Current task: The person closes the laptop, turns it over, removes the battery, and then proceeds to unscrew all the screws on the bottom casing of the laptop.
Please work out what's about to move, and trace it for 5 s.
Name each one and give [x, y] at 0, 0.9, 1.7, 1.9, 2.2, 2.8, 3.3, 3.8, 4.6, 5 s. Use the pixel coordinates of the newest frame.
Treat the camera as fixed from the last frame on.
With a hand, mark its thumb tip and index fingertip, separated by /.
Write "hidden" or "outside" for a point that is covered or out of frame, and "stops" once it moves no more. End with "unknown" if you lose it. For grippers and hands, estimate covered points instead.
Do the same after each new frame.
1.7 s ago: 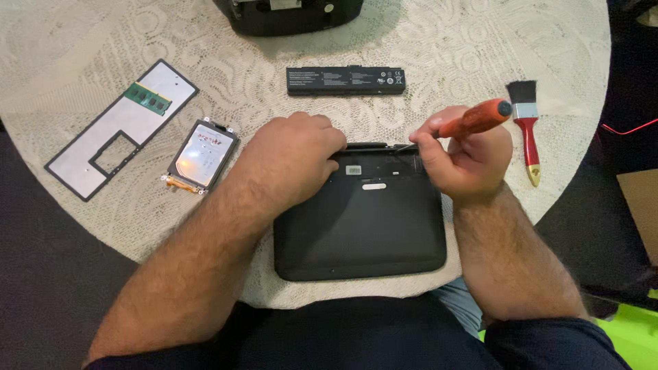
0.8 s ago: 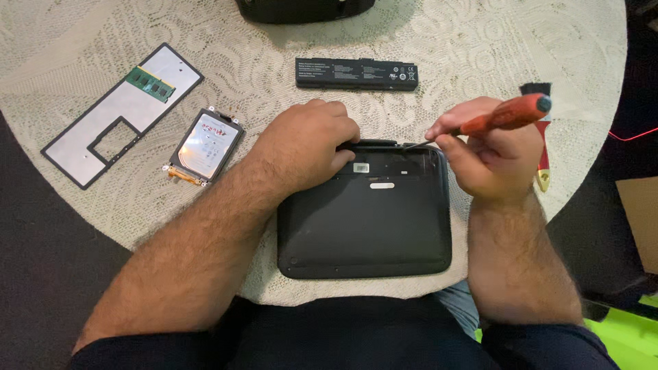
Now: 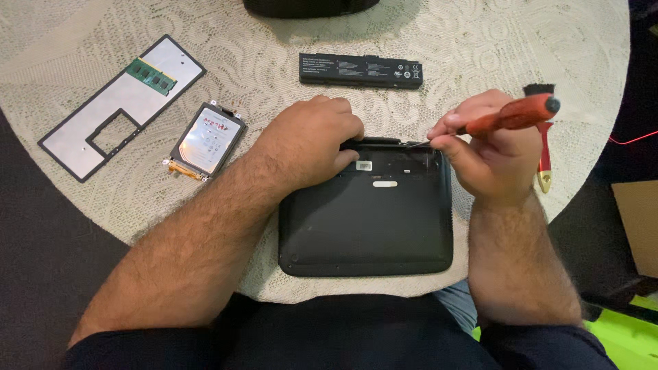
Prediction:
orange-handled screwdriver: [481, 125] [484, 123] [497, 118] [506, 120] [492, 122] [495, 127] [485, 193] [506, 200] [476, 225] [476, 223]
right hand: [433, 135]/[451, 123] [436, 130]/[448, 120] [462, 132]/[471, 106] [466, 130]/[481, 108] [458, 134]/[467, 111] [458, 137]/[469, 118] [441, 175]/[440, 173] [451, 170]/[435, 166] [435, 184]/[421, 174] [440, 182]/[422, 173]

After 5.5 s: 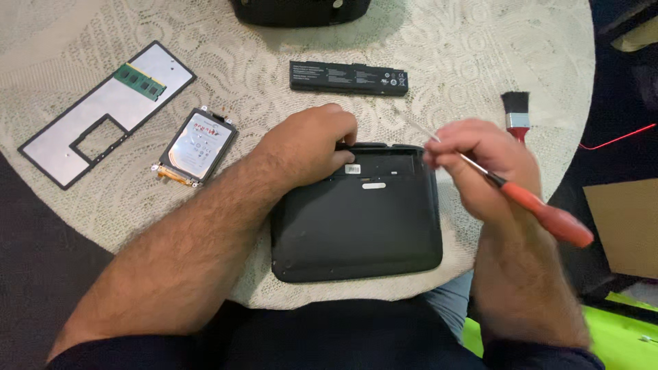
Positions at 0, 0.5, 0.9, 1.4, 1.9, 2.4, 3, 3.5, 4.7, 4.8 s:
orange-handled screwdriver: [502, 184] [476, 130] [462, 128] [451, 120] [454, 104] [459, 105] [460, 106] [456, 113] [472, 113] [467, 114]
left hand: [349, 158]/[346, 146] [350, 150]/[348, 143] [350, 151]/[347, 143] [388, 155]/[391, 144] [415, 146]/[412, 143] [417, 153]/[408, 139] [416, 149]/[406, 137] [414, 145]/[405, 139] [384, 117]/[394, 122] [385, 122]/[394, 126]
right hand: [437, 153]/[430, 149] [414, 142]/[407, 142] [406, 140]/[402, 139] [401, 140]/[412, 130] [418, 126]/[413, 118] [426, 122]/[428, 119] [417, 127]/[432, 109] [414, 131]/[426, 118] [432, 129]/[433, 111] [430, 130]/[431, 112]

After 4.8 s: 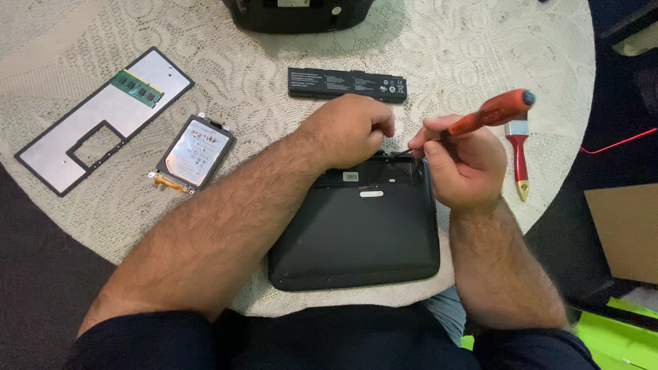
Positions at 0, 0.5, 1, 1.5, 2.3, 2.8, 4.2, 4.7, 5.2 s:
orange-handled screwdriver: [464, 124] [454, 135] [445, 144] [452, 144] [458, 142] [488, 145] [498, 116] [504, 133] [509, 146]
left hand: [382, 130]/[391, 134] [382, 139]/[391, 142] [380, 141]/[391, 144] [379, 140]/[391, 145] [381, 142]/[392, 145] [384, 151]/[396, 149] [193, 155]/[194, 156] [264, 258]/[261, 216] [298, 284]/[297, 215]
right hand: [426, 139]/[428, 122] [420, 146]/[419, 136] [418, 149]/[417, 141] [420, 150]/[420, 144] [424, 146]/[424, 141] [446, 143]/[451, 143] [498, 110]/[493, 99] [513, 113]/[507, 97] [498, 153]/[510, 126]

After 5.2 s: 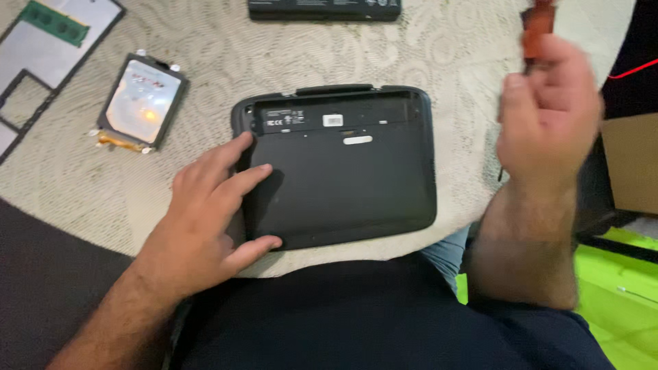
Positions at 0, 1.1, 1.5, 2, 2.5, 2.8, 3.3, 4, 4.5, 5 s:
orange-handled screwdriver: [528, 67] [445, 67] [445, 67] [445, 67] [445, 67] [445, 67] [445, 67] [445, 67] [444, 78] [599, 63]
black laptop: [335, 166] [340, 170] [345, 177] [346, 179] [347, 181] [348, 181] [348, 181] [348, 180] [351, 187] [353, 192]
left hand: [278, 245]/[268, 170] [260, 123]/[256, 63] [250, 111]/[252, 71] [224, 106]/[258, 89] [220, 115]/[262, 99] [223, 110]/[269, 98] [229, 114]/[270, 95] [213, 103]/[272, 89] [257, 141]/[260, 101] [266, 159]/[286, 108]
right hand: [513, 78]/[533, 38] [417, 112]/[424, 85] [439, 127]/[443, 93] [452, 134]/[454, 97] [455, 137]/[457, 97] [450, 135]/[454, 99] [447, 131]/[452, 100] [473, 89]/[455, 83] [446, 91]/[455, 57] [568, 80]/[582, 25]

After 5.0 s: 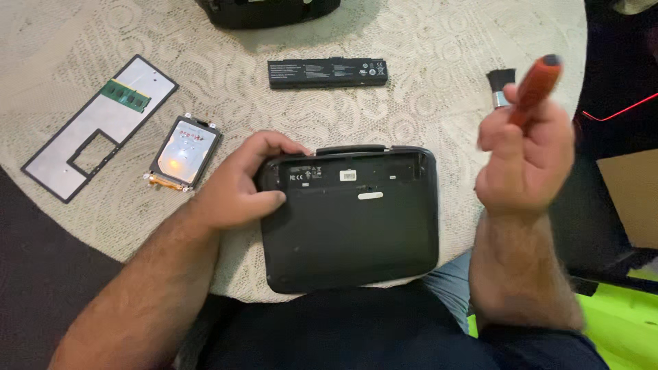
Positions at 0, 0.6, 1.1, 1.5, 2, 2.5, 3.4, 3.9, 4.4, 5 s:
orange-handled screwdriver: [520, 115] [302, 156] [304, 149] [302, 144] [293, 145] [260, 146] [265, 140] [278, 144] [261, 141] [254, 137]
left hand: [279, 194]/[295, 155] [275, 195]/[286, 147] [264, 170]/[273, 164] [271, 174]/[276, 172] [273, 176]/[276, 174] [278, 171]/[276, 171] [275, 167]/[270, 166] [277, 171]/[280, 167] [273, 172]/[262, 174] [272, 164]/[254, 176]
right hand: [503, 127]/[507, 89] [281, 170]/[283, 155] [290, 163]/[292, 155] [289, 159]/[296, 155] [283, 161]/[288, 159] [258, 170]/[257, 147] [263, 168]/[261, 137] [261, 163]/[266, 139] [265, 164]/[271, 157] [265, 167]/[253, 144]

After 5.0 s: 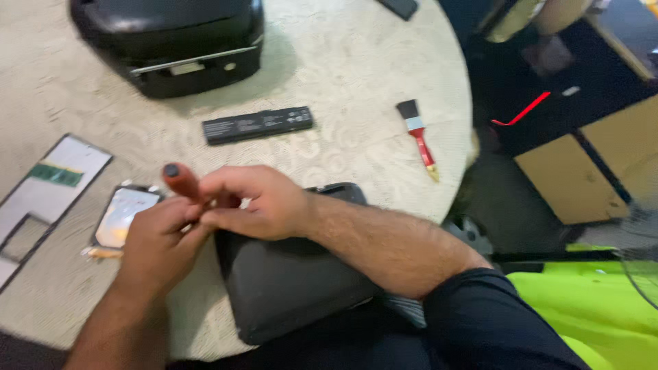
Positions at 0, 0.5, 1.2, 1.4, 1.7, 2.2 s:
orange-handled screwdriver: [192, 192] [210, 193] [254, 161] [347, 97] [369, 120] [363, 141]
left hand: [218, 214]/[201, 227] [222, 215]/[217, 222] [195, 200]/[184, 195] [173, 208]/[130, 172] [152, 233]/[105, 180] [185, 249]/[161, 196]
right hand: [207, 217]/[192, 198] [204, 208]/[194, 199] [229, 185]/[214, 179] [329, 125]/[313, 108] [370, 137]/[365, 122] [376, 157]/[371, 138]

